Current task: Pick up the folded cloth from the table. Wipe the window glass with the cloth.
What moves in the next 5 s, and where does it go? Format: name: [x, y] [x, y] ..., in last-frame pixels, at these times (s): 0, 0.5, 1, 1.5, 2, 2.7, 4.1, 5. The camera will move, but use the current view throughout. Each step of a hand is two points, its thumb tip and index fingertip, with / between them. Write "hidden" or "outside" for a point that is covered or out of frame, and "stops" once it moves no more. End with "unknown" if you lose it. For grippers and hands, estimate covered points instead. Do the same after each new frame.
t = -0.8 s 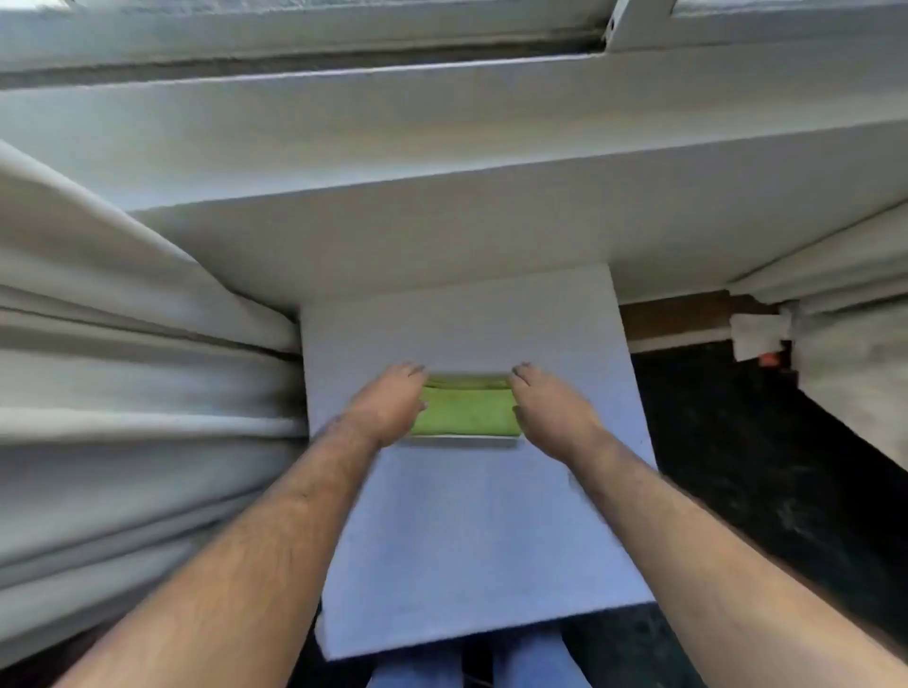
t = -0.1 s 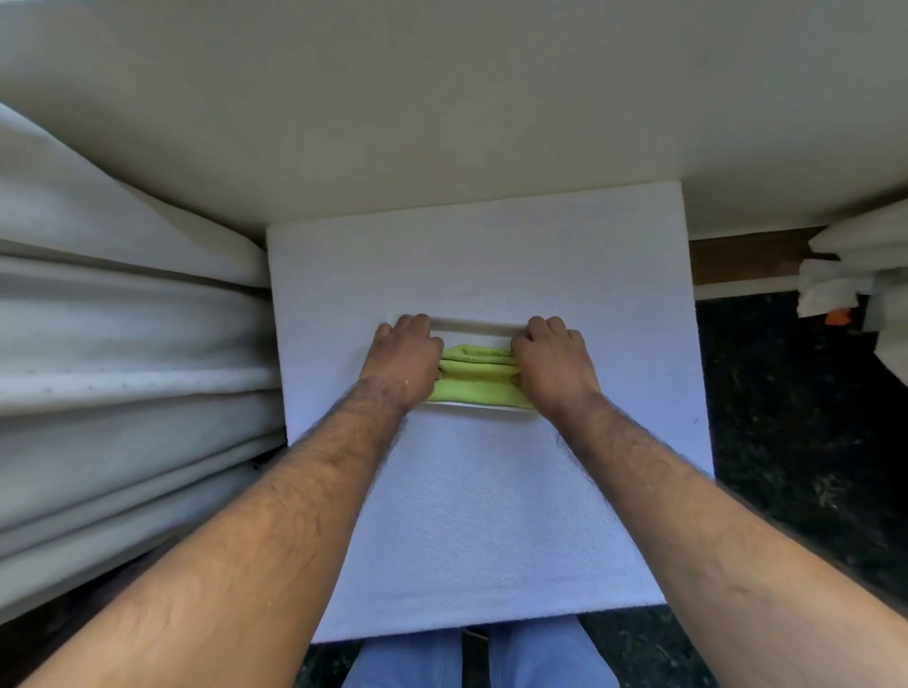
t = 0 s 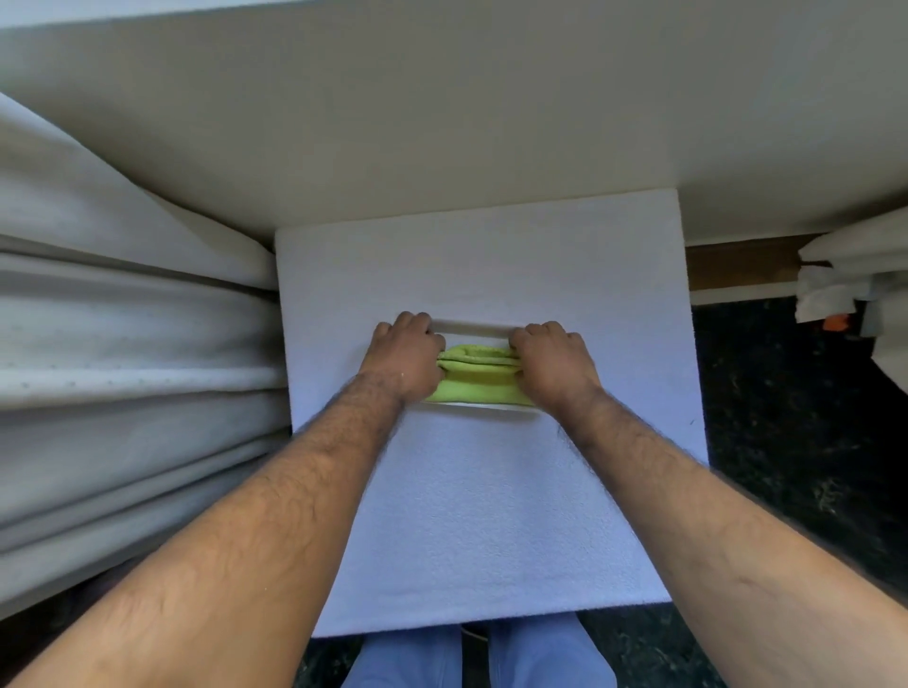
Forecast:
folded green cloth: [477, 376] [464, 159] hidden hidden hidden hidden hidden hidden
left hand: [437, 366]/[435, 346] [350, 177]/[328, 96] unknown
right hand: [539, 363]/[522, 349] [585, 177]/[606, 134] unknown

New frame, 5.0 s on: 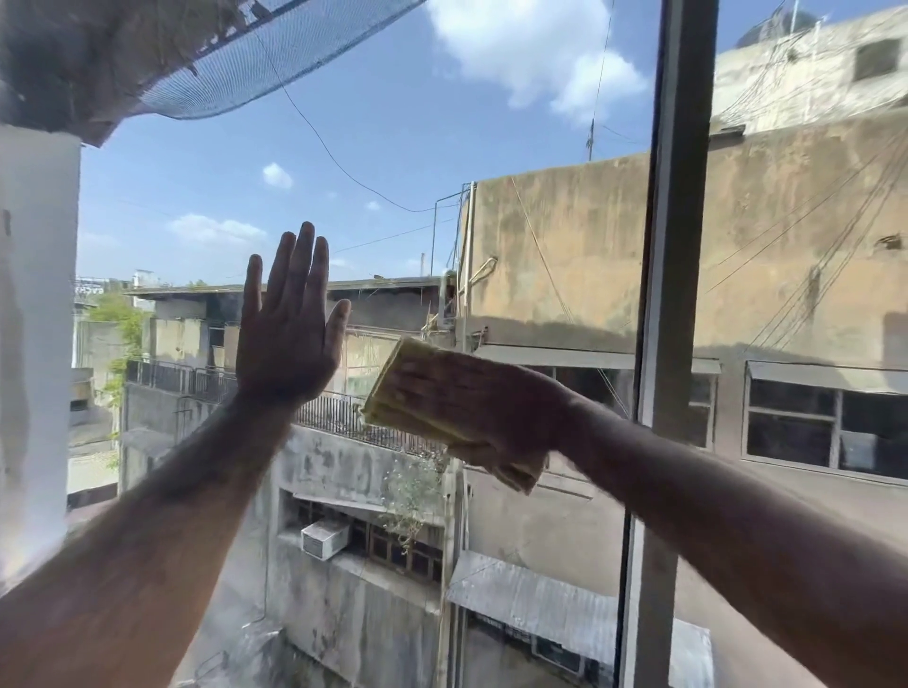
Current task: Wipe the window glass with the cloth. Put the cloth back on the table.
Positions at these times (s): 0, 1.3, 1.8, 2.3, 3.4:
folded green cloth: [457, 413] [473, 355] [481, 354] [474, 331] outside
left hand: [338, 297]/[312, 237] [352, 285]/[318, 240] [432, 303]/[437, 290] [391, 342]/[392, 338] outside
right hand: [438, 437]/[395, 385] [466, 365]/[457, 294] [482, 361]/[495, 324] [542, 363]/[545, 356] outside

